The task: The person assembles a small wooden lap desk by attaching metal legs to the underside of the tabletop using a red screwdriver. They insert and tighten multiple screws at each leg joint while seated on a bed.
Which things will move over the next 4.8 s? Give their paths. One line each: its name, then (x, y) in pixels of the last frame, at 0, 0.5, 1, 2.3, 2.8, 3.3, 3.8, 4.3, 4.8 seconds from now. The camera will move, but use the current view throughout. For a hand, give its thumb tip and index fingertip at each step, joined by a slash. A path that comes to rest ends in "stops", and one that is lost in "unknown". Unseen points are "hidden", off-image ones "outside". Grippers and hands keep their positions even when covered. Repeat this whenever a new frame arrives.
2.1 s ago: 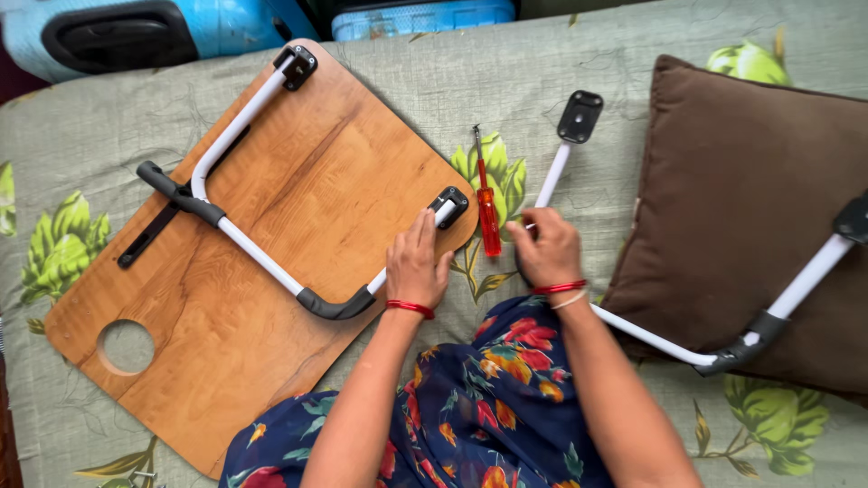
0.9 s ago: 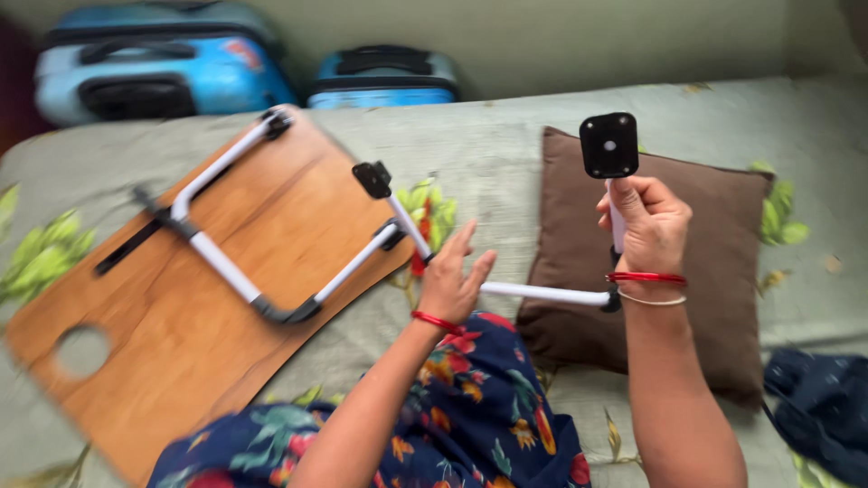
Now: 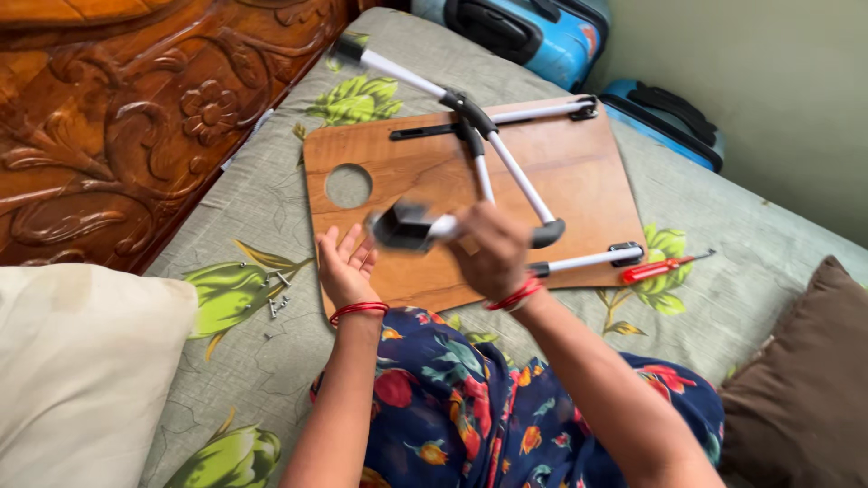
wooden lap desk top: (468, 203) (468, 203) (432, 200) (465, 190) stops
white U-shaped metal leg: (515, 174) (474, 192) (469, 176) stops
red screwdriver: (660, 268) (660, 268) (660, 268) (509, 244) (505, 261) (467, 280) (447, 247) (426, 243) (425, 244)
small metal screw: hidden hidden hidden hidden hidden (422, 265) (419, 248) (405, 249) (407, 249)
left hand: (322, 238)/(333, 227) (326, 249)/(321, 246) (514, 257)/(502, 244) (435, 215)/(444, 228) (426, 214)/(440, 217) (411, 257)/(420, 254) (397, 240)/(399, 230) stops
right hand: (443, 231)/(453, 223) (391, 286)/(394, 276) (565, 250)/(567, 245) (538, 221)/(522, 211) (549, 254)/(530, 240) (517, 275)/(505, 266) (498, 256)/(493, 250) (475, 253)/(470, 246) (473, 253)/(468, 248)

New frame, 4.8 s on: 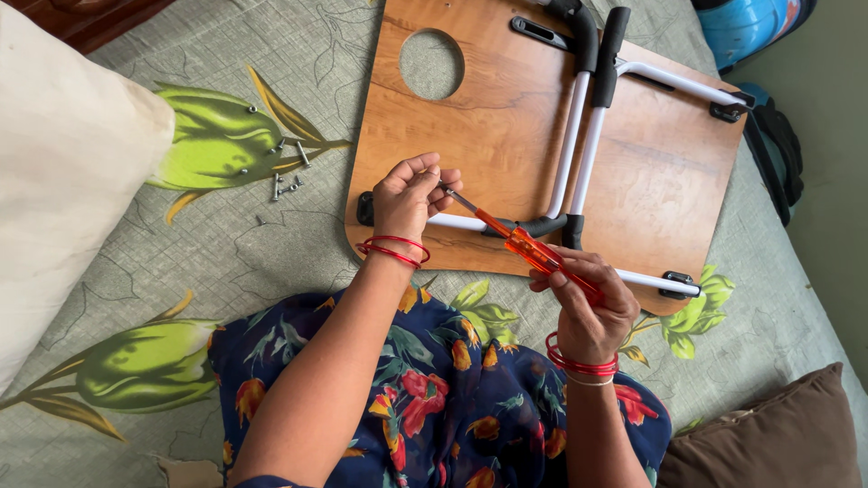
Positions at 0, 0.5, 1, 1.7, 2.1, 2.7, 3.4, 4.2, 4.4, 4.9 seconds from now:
wooden lap desk top: (542, 149) (542, 149) (542, 149) (542, 149) (582, 172) (618, 179) (621, 169) (611, 170) (613, 166) (600, 167)
white U-shaped metal leg: (570, 144) (570, 144) (570, 144) (570, 144) (592, 153) (634, 155) (633, 166) (629, 166) (630, 164) (623, 170)
red screwdriver: (525, 245) (524, 243) (522, 243) (537, 201) (555, 183) (623, 184) (608, 208) (602, 208) (602, 210) (549, 243)
small metal screw: (445, 188) (446, 188) (441, 186) (473, 131) (514, 105) (600, 110) (581, 136) (573, 141) (563, 144) hidden
left hand: (432, 168)/(437, 159) (432, 171)/(437, 161) (430, 171)/(434, 162) (390, 158)/(388, 150) (376, 170)/(354, 168) (462, 228)/(453, 191) (444, 253)/(431, 232) (437, 266)/(423, 271) (437, 266)/(425, 264) (430, 261)/(427, 257)
right hand: (560, 275)/(558, 266) (561, 272)/(561, 263) (548, 275)/(552, 262) (544, 231)/(557, 212) (549, 213)/(567, 198) (629, 216)/(637, 204) (617, 240)/(626, 227) (620, 245)/(626, 231) (629, 242)/(628, 230) (587, 250)/(605, 236)

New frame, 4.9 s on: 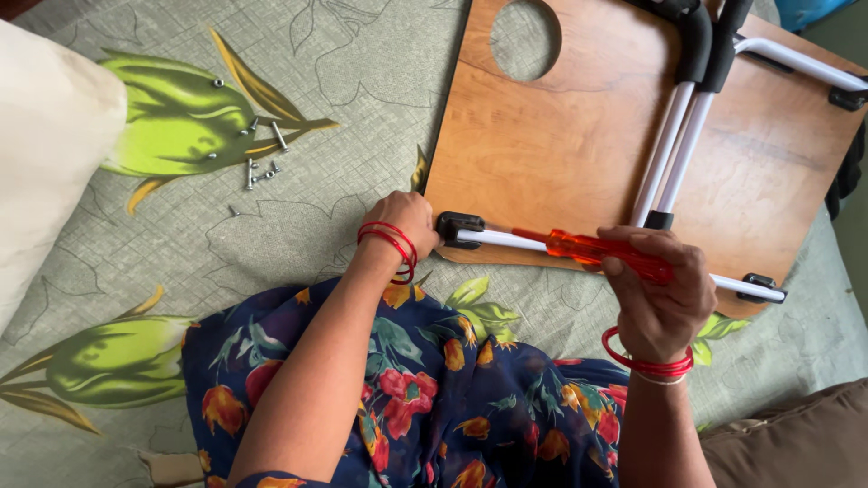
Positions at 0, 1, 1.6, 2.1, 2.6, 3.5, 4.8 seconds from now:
wooden lap desk top: (635, 146) (623, 152) (623, 153) (627, 154) (625, 157) (661, 181) (591, 196)
white U-shaped metal leg: (662, 152) (661, 157) (662, 160) (664, 163) (666, 159) (679, 173) (651, 174)
red screwdriver: (567, 245) (499, 234) (486, 240) (478, 245) (476, 243) (481, 265) (476, 216)
left hand: (430, 240)/(427, 235) (437, 243)/(423, 225) (432, 237)/(426, 225) (432, 232)/(426, 219) (433, 229)/(428, 215) (443, 217)/(435, 209) (483, 221)/(498, 193)
right hand: (610, 254)/(635, 241) (518, 242)/(531, 224) (497, 249)/(509, 226) (496, 261)/(503, 223) (506, 265)/(493, 243) (488, 273)/(488, 237) (457, 240)/(459, 213)

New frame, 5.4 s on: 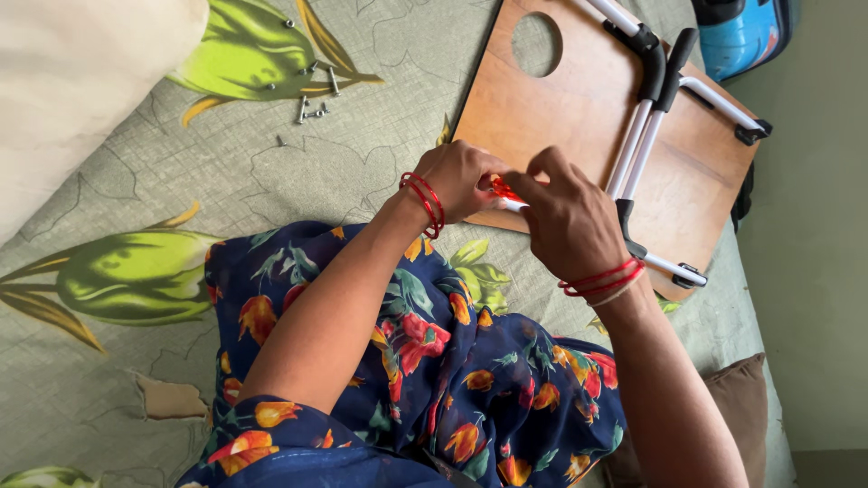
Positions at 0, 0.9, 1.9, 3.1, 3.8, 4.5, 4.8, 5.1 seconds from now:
red screwdriver: (499, 186) (515, 194) (517, 196) (511, 184) (503, 180) (508, 192) (504, 184) (493, 185)
left hand: (505, 205)/(504, 180) (455, 208)/(433, 184) (463, 210)/(435, 186) (447, 205)/(432, 184) stops
right hand: (523, 208)/(509, 188) (535, 201)/(534, 203) (535, 203)/(537, 197) (530, 198)/(539, 165) (515, 186)/(526, 176) (521, 204)/(525, 182) (526, 181)/(545, 198) (499, 171)/(515, 165)

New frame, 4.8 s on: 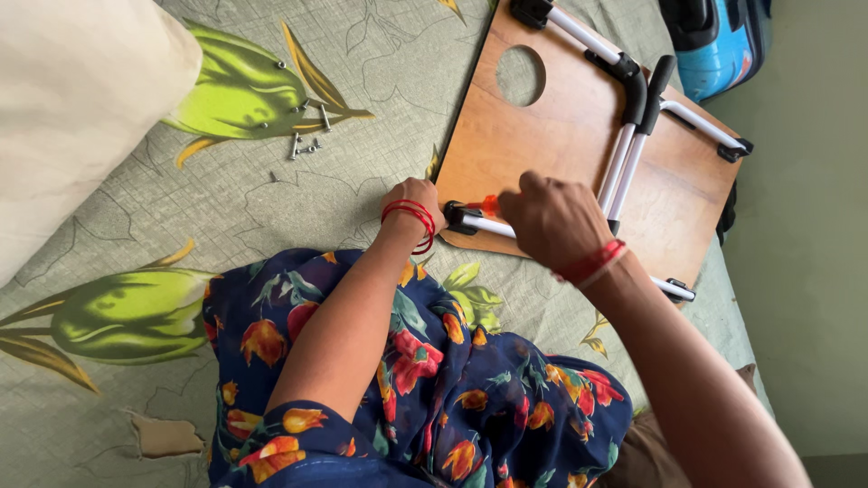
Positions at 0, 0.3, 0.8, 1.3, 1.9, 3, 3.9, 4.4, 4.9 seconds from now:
wooden lap desk top: (587, 163) (589, 164) (587, 163) (588, 161) (585, 162) (582, 161) (607, 164) stops
white U-shaped metal leg: (616, 165) (611, 182) (608, 184) (612, 174) (612, 162) (605, 182) (625, 179) stops
red screwdriver: (488, 206) (477, 208) (479, 211) (487, 213) (510, 215) (399, 191) (545, 224) stops
small metal screw: (273, 176) (273, 176) (273, 176) (273, 176) (273, 176) (313, 171) (461, 168) (458, 172) (457, 176)
left hand: (434, 224)/(423, 211) (437, 222)/(426, 206) (430, 221)/(422, 210) (434, 220)/(426, 207) (435, 215)/(428, 205) (449, 200)/(437, 199) (459, 151)/(459, 175) (459, 157)/(454, 175) (461, 158)/(458, 176)
right hand: (509, 203)/(527, 218) (482, 195)/(497, 188) (485, 204)/(503, 203) (501, 225)/(503, 223) (521, 222)/(534, 204) (445, 219)/(437, 187) (580, 260)/(582, 234) (576, 262)/(580, 235) (571, 260)/(576, 234)

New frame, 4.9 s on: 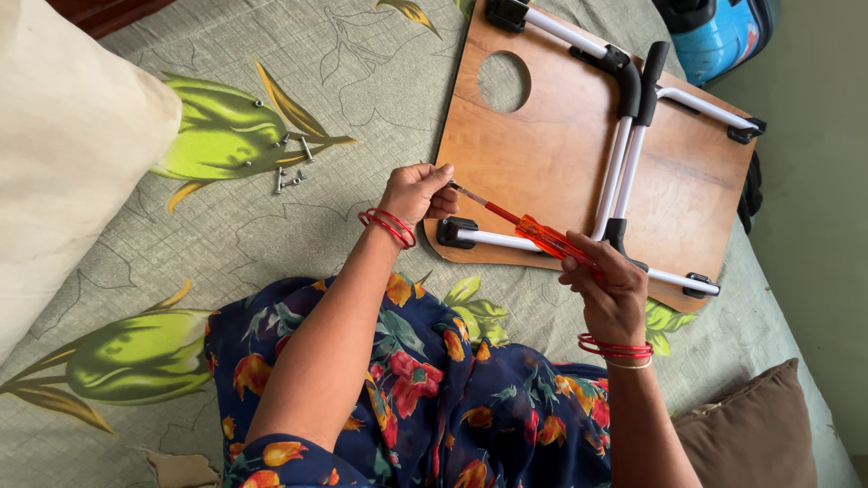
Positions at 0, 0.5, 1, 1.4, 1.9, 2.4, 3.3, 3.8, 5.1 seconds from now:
red screwdriver: (532, 229) (536, 230) (535, 233) (528, 233) (550, 266) (531, 257) (526, 254) stops
small metal screw: (450, 183) (455, 190) (459, 184) (453, 182) (485, 248) (473, 242) hidden hidden hidden
left hand: (449, 166)/(449, 184) (455, 172)/(455, 190) (454, 170)/(459, 183) (446, 166)/(456, 182) (466, 220)/(445, 212) (467, 236)/(445, 214) (467, 230)/(446, 211) (458, 195)/(439, 200) (468, 204)/(448, 198)
right hand: (567, 263)/(570, 234) (575, 260)/(577, 234) (568, 263)/(569, 240) (553, 262)/(564, 247) (578, 279)/(588, 267) (550, 269)/(556, 257) (535, 267)/(560, 256) (537, 261)/(555, 250) (535, 261)/(547, 244)

